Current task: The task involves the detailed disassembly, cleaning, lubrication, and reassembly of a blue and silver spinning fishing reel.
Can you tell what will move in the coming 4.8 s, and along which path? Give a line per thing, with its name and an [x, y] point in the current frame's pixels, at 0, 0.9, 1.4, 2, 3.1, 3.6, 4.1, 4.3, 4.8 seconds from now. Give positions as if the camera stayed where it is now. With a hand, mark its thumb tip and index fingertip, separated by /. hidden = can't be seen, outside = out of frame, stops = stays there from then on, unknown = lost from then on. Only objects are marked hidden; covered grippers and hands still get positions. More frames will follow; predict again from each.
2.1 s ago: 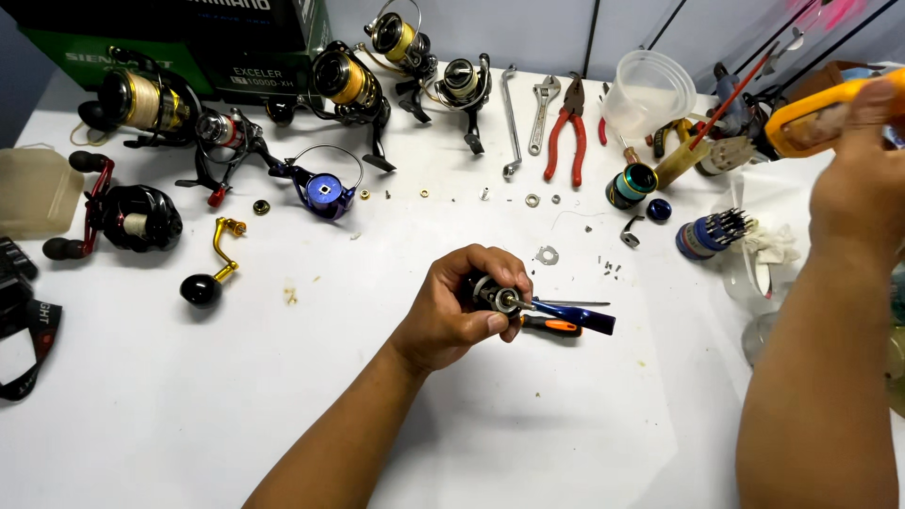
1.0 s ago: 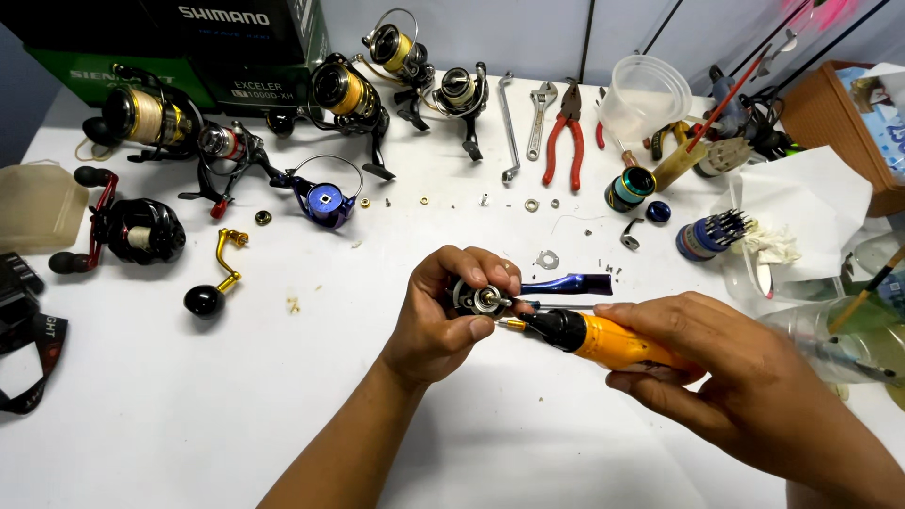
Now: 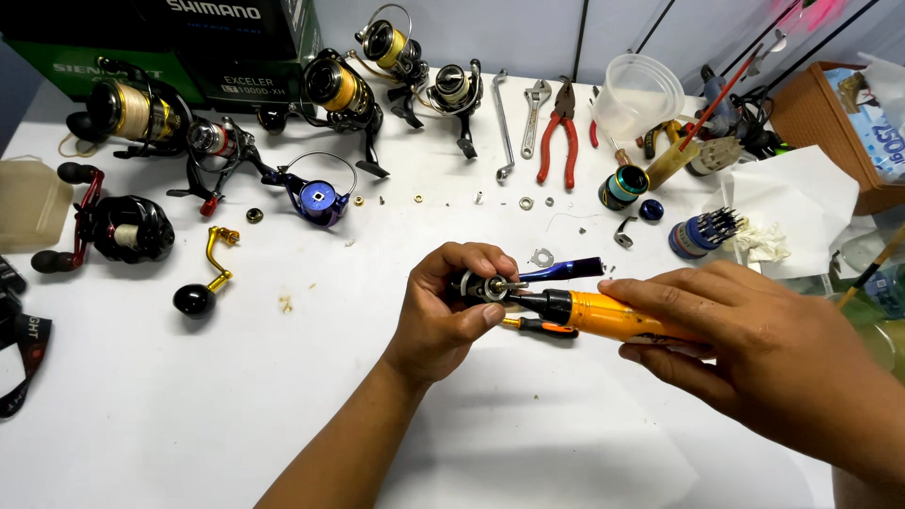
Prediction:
orange oil bottle: [608, 315] [603, 313] [624, 305] [665, 254] [631, 280] [792, 194] [739, 166] [724, 176] [748, 178]
left hand: [498, 313]/[483, 278] [504, 315]/[490, 278] [494, 286]/[498, 255] [483, 268]/[510, 260] [490, 272]/[515, 267] [480, 275]/[507, 268] [480, 273]/[508, 267] [477, 274]/[505, 268] [477, 281]/[500, 269]
right hand: [635, 355]/[609, 290] [642, 343]/[609, 280] [642, 354]/[623, 271] [624, 293]/[629, 235] [608, 316]/[596, 265] [697, 236]/[729, 194] [704, 178]/[752, 153] [706, 186]/[751, 161] [730, 155]/[776, 138]

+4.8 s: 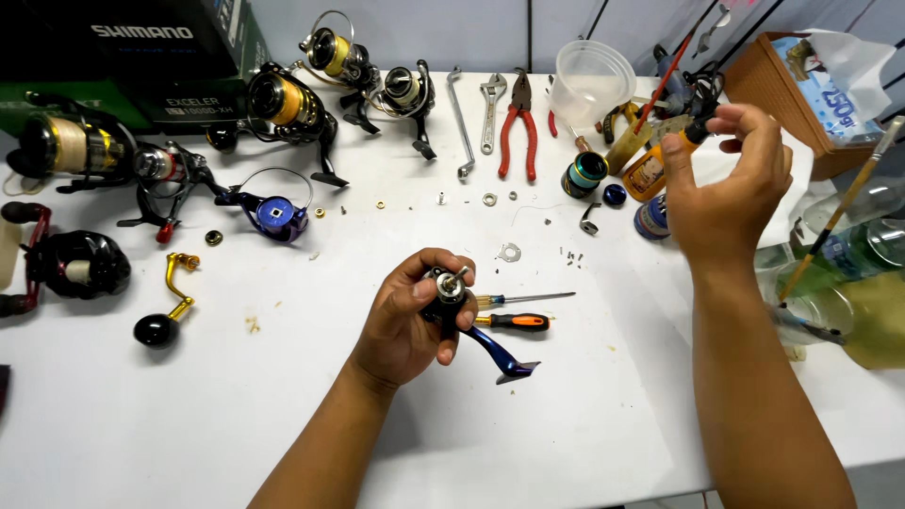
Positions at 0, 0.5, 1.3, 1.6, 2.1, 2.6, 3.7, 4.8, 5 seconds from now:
blue spinning reel body: [448, 305] [456, 318] [436, 289] [438, 289] [437, 290] [440, 292] [452, 307] stops
silver retaining plate: [509, 253] [509, 253] [509, 253] [509, 253] [509, 253] [506, 252] [484, 269] [450, 290] [451, 291]
left hand: [432, 287]/[456, 272] [441, 309]/[466, 292] [416, 266]/[440, 251] [417, 268]/[439, 251] [418, 268]/[440, 251] [422, 270]/[444, 253] [434, 290]/[455, 270] stops
right hand: [673, 138]/[715, 117] [494, 309]/[479, 296] [548, 221]/[551, 193] [620, 171]/[623, 149] [526, 251]/[517, 236] [511, 261]/[518, 247] [502, 269]/[490, 243] [468, 291]/[457, 261] [468, 296]/[454, 265]

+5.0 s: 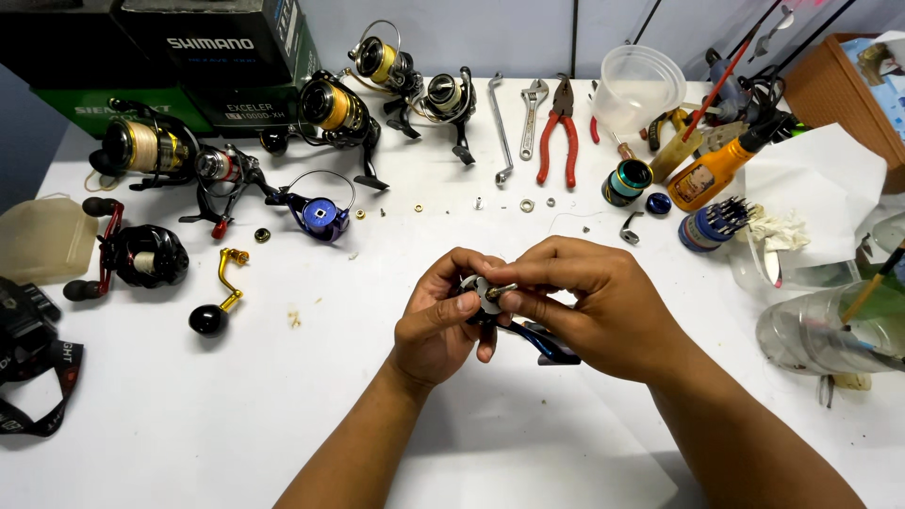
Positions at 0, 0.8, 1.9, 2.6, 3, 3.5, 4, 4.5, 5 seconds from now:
blue spinning reel body: [489, 307] [490, 311] [492, 314] [492, 317] [491, 316] [495, 318] [484, 312] [478, 300] [472, 294]
silver retaining plate: [488, 294] [491, 301] [495, 302] [501, 311] [503, 312] [507, 314] [501, 306] [482, 291] [475, 286]
left hand: [474, 296]/[487, 275] [474, 309]/[482, 290] [477, 313]/[494, 283] [492, 334]/[501, 283] [499, 332]/[507, 287] [496, 332]/[509, 293] [484, 325]/[490, 291] [470, 309]/[476, 278] [465, 298]/[469, 268]
right hand: [505, 299]/[492, 268] [505, 321]/[486, 281] [509, 324]/[489, 285] [512, 331]/[494, 296] [521, 331]/[496, 297] [520, 332]/[499, 299] [519, 318]/[513, 302] [587, 241]/[583, 210] [658, 183]/[649, 169]

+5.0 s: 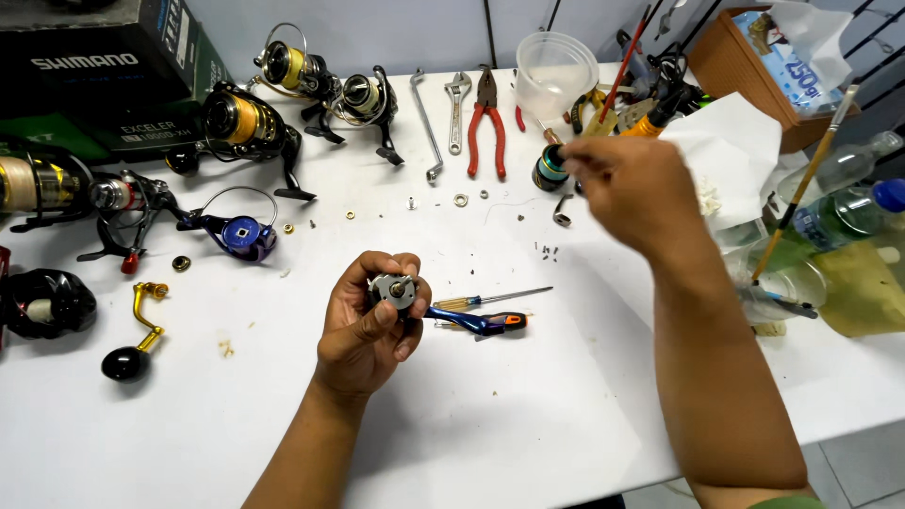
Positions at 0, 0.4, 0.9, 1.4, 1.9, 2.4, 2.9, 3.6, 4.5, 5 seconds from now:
blue spinning reel body: [402, 298] [408, 300] [409, 303] [425, 340] [405, 307] [376, 280] [409, 282] [465, 252] [463, 288] [411, 259]
silver retaining plate: [396, 291] [403, 293] [402, 296] [421, 335] [398, 295] [367, 246] [417, 260] [474, 223] [466, 269] [409, 232]
crumpled white tissue: [708, 199] [678, 190] [732, 145] [666, 169] [670, 145] [645, 178] [608, 182] [496, 219] [623, 163] [653, 170]
left hand: [393, 303]/[396, 272] [400, 310]/[403, 278] [400, 313]/[410, 281] [412, 355]/[420, 317] [386, 309]/[397, 278] [351, 247]/[364, 244] [414, 269]/[411, 251] [469, 229]/[465, 215] [466, 277]/[475, 256] [403, 237]/[415, 221]
right hand: [575, 166]/[565, 153] [679, 203]/[682, 170] [741, 126]/[731, 133] [680, 157]/[693, 151] [651, 159]/[681, 156] [680, 153]/[668, 157] [630, 175]/[619, 152] [486, 239]/[492, 191] [629, 136]/[625, 144] [699, 151]/[704, 146]

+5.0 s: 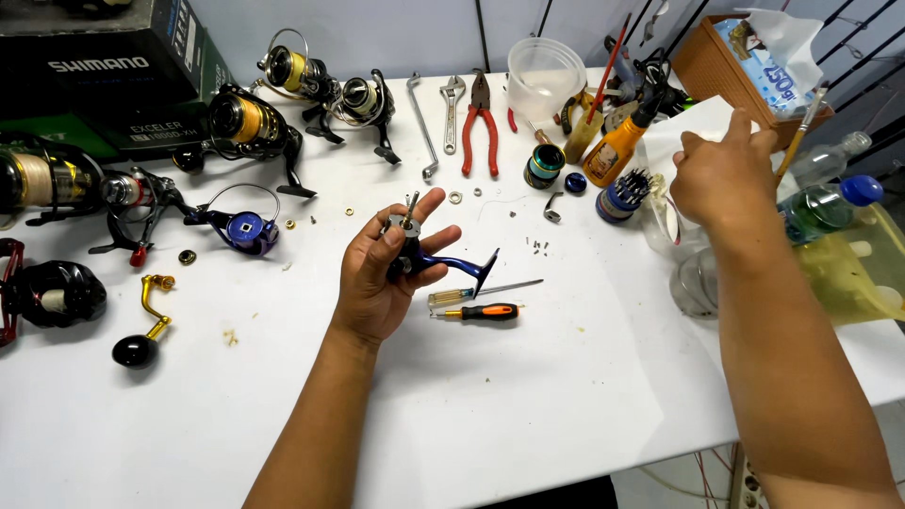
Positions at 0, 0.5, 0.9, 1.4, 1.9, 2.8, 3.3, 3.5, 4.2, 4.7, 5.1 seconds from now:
blue spinning reel body: [406, 252] [432, 266] [421, 253] [425, 266] [429, 270] [437, 280] [441, 286] [446, 303] [451, 311] stops
silver retaining plate: [404, 226] [428, 243] [418, 227] [424, 239] [430, 250] [433, 260] [437, 270] [446, 294] [453, 302] [467, 316] [468, 310]
crumpled white tissue: [634, 168] [658, 174] stops
tiny screw: hidden [511, 213] [511, 213] [511, 213] [511, 213] [513, 213] [510, 204] [480, 253] [462, 284] [476, 302] [475, 298]
left hand: [399, 230]/[410, 216] [426, 251]/[435, 230] [412, 226]/[417, 217] [415, 236]/[421, 228] [428, 252]/[430, 237] [430, 264]/[434, 247] [438, 278]/[443, 257] [441, 303]/[450, 280] [453, 312]/[459, 287] [467, 333]/[469, 305] [471, 332]/[470, 303]
right hand: [680, 151]/[685, 146] [542, 214]/[540, 207] [551, 239]/[544, 228] [552, 240]/[547, 232] [555, 233]/[549, 225] [521, 213]/[516, 207] [515, 201]/[519, 197] [484, 250]/[484, 244] [469, 286]/[465, 279] [484, 303]/[482, 300] [484, 301]/[484, 298]

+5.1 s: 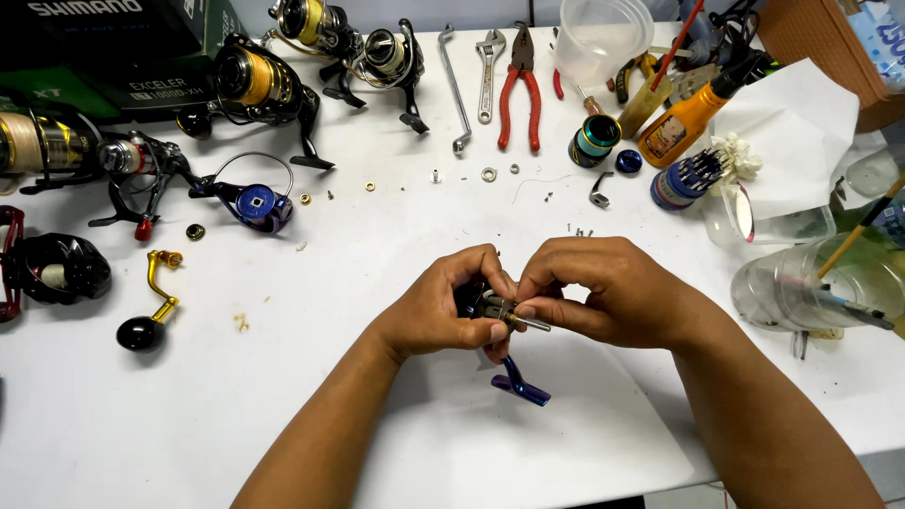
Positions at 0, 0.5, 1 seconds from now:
left hand: [505, 338]/[505, 303] [496, 328]/[497, 295] [496, 316]/[502, 295]

